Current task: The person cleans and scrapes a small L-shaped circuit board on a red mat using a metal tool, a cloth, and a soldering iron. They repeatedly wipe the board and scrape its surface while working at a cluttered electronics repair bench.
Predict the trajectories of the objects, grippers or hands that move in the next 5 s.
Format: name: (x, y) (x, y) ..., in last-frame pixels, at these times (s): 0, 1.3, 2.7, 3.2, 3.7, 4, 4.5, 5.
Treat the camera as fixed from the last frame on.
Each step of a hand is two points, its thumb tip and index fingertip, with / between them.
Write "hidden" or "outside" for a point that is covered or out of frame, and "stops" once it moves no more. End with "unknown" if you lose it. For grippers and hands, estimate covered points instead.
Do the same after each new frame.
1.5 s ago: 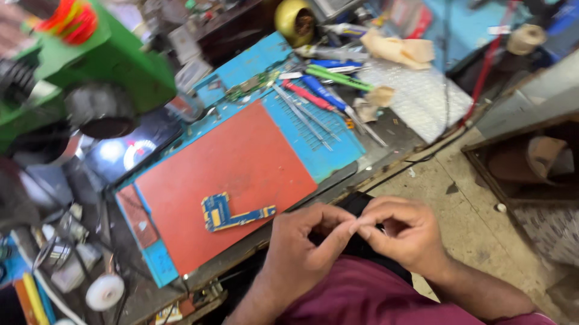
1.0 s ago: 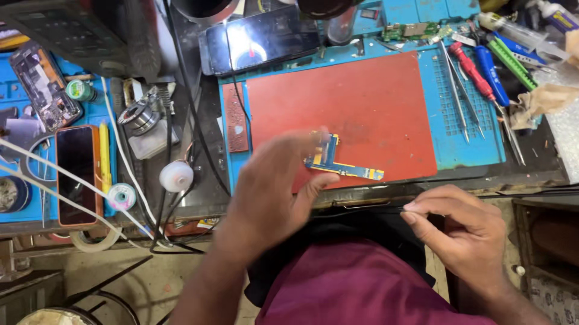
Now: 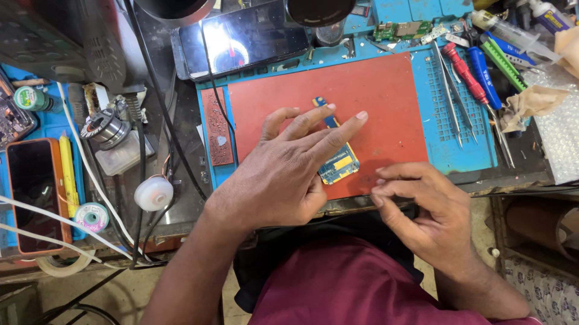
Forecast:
L-shaped blue circuit board: (338, 162) (327, 156) stops
left hand: (317, 182)/(359, 112) (328, 182)/(313, 145) stops
right hand: (379, 196)/(383, 188) (358, 177)/(359, 166) stops

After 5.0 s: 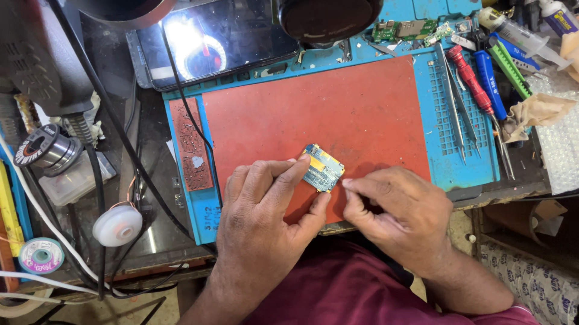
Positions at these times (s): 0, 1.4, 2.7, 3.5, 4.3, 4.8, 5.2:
left hand: (323, 198)/(306, 158) (325, 199)/(297, 156) (326, 199)/(301, 168) stops

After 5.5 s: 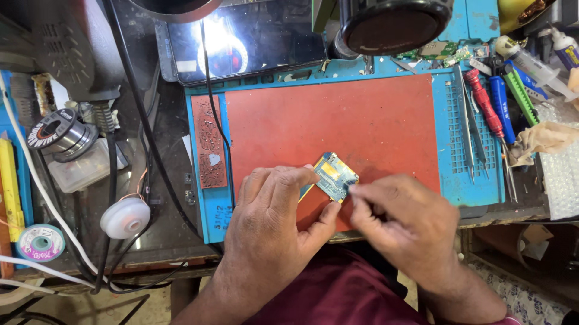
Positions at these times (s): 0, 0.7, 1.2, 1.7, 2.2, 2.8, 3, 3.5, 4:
small metal scalpel blade: (346, 188) (349, 191) (343, 201) (355, 190) (356, 194) (357, 191) (356, 192) (349, 194) (345, 194)
right hand: (353, 199)/(356, 186) (357, 210)/(357, 194) (360, 207)/(360, 192) (362, 204)/(365, 191) (364, 208)/(366, 194) (362, 207)/(365, 193) (361, 207)/(363, 193) (356, 208)/(358, 194) (358, 205)/(358, 189)

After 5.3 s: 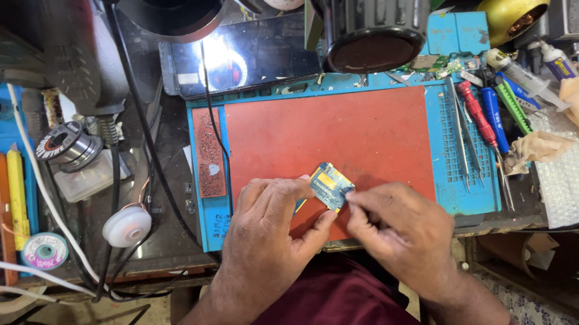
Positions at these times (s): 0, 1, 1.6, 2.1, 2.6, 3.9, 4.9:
L-shaped blue circuit board: (328, 186) (329, 186) (329, 186) (329, 186) (329, 186) (329, 186) (319, 179)
small metal scalpel blade: (344, 196) (529, 217) (537, 219) (394, 262) (332, 279) (539, 246) (390, 171)
crumpled stained beige cloth: (537, 150) (537, 150) (521, 148) (363, 244) (319, 263) (534, 134) (548, 130)
left hand: (329, 217)/(308, 186) (404, 226)/(408, 216) (504, 160)/(495, 146) (349, 260)/(348, 251) (321, 283)/(302, 246) (514, 191)/(527, 158) (290, 234)/(280, 193)
right hand: (353, 207)/(355, 193) (509, 220)/(522, 209) (513, 222)/(521, 212) (381, 262)/(389, 250) (338, 282)/(334, 275) (517, 262)/(529, 250) (405, 167)/(409, 154)

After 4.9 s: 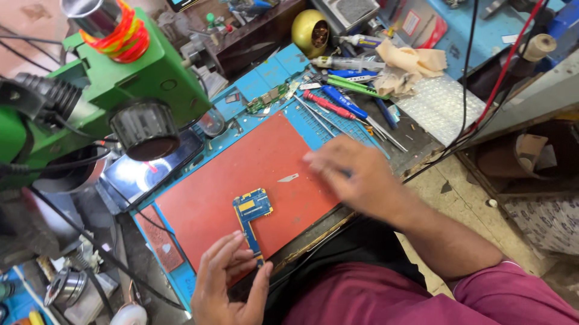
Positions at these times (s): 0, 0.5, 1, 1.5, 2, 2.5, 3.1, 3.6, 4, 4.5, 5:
L-shaped blue circuit board: (251, 209) (252, 205) (251, 203) (254, 217) (249, 217) (235, 219) stops
soldering iron with dark handle: hidden hidden hidden (383, 192) (378, 204) (358, 200) (325, 220) (326, 220) stops
left hand: (266, 261)/(237, 234) (279, 267)/(216, 192) (293, 262)/(224, 187) (304, 246)/(224, 196) (260, 233)/(217, 183) (261, 233)/(204, 181) (267, 234)/(198, 189) unknown
right hand: (318, 163)/(314, 152) outside unknown

